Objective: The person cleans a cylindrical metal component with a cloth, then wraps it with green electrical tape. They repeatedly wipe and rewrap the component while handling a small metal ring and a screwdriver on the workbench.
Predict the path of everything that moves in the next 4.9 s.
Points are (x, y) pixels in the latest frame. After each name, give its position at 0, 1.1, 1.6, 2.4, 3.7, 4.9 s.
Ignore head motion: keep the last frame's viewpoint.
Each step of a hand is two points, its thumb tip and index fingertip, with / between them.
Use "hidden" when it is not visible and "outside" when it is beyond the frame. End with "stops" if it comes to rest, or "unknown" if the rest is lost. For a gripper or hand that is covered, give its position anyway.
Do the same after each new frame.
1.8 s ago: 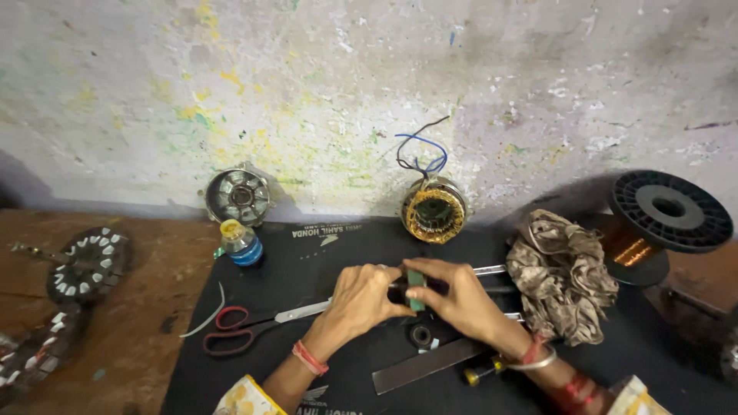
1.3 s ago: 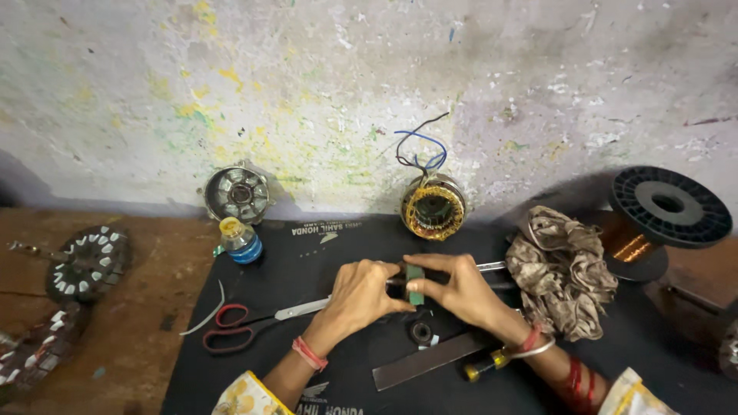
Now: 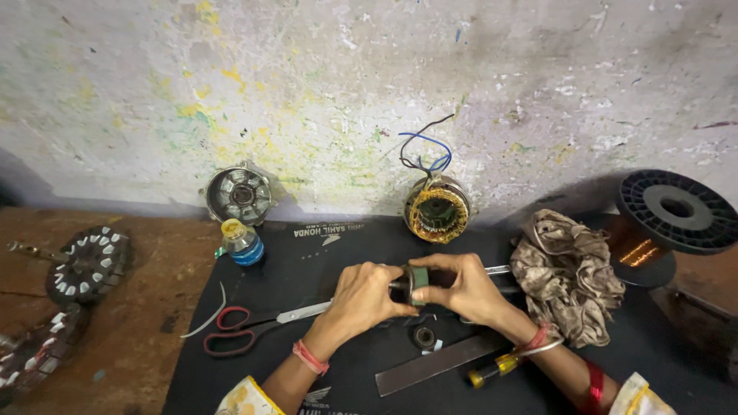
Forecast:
green abrasive strip: (420, 282) (429, 298) (420, 295) (424, 305) hidden (447, 262)
right hand: (420, 292)/(418, 267) (423, 279)/(418, 266) (414, 284)/(413, 262) (414, 291)/(412, 266) (425, 268)/(425, 267) (448, 244)/(438, 257)

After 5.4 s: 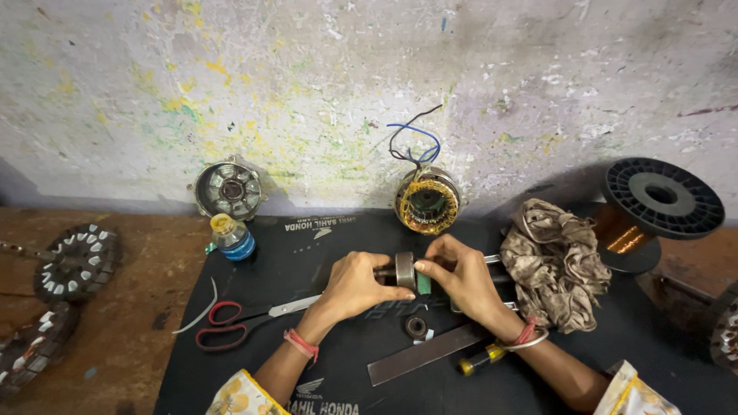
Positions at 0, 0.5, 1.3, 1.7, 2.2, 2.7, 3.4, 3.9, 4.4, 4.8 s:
cylindrical metal rotor with shaft: (405, 271) (405, 271) (405, 271) (404, 270) (405, 269) (400, 273) (395, 274) (395, 254) (393, 263) (392, 270)
green abrasive strip: (423, 281) (432, 273) (438, 264) (422, 286) (423, 284) (417, 273) (401, 275) stops
left hand: (409, 298)/(391, 277) (411, 298)/(391, 275) (411, 298)/(392, 274) (411, 298)/(393, 274) (411, 294)/(395, 271) (397, 258)/(383, 281) (395, 241)/(391, 258) (407, 245)/(398, 239) (390, 243)/(396, 247) (385, 239)/(394, 252)
right hand: (418, 264)/(427, 258) (429, 251)/(430, 253) (434, 245)/(431, 251) (419, 267)/(420, 266) (422, 281)/(419, 263) (421, 281)/(418, 265) (417, 280)/(406, 263) (410, 266)/(409, 264) (401, 280)/(410, 272) (402, 286)/(403, 268)

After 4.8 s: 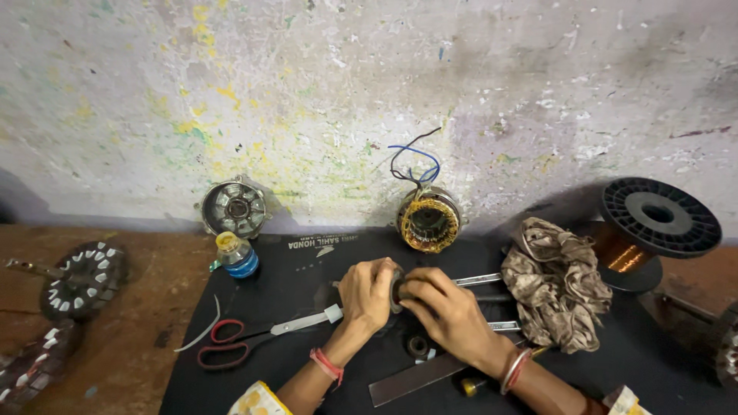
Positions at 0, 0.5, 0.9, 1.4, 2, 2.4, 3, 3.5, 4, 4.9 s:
green abrasive strip: (404, 294) (403, 300) (402, 300) (404, 299) (402, 301) (401, 328) (401, 301) stops
left hand: (388, 259)/(396, 271) (390, 261)/(394, 277) (393, 262)/(395, 277) (399, 270)/(396, 283) (398, 263)/(392, 269) (396, 272)/(394, 267) (388, 265)/(393, 271) (393, 270)/(390, 273) (398, 275)/(393, 275) (394, 269)/(396, 273)
right hand: (404, 305)/(405, 288) (409, 315)/(398, 290) (405, 309)/(408, 291) (405, 309)/(408, 288) (406, 312)/(405, 293) (405, 302)/(408, 297) (411, 312)/(402, 291) (405, 306)/(400, 293) (402, 309)/(404, 293) (403, 310)/(415, 310)

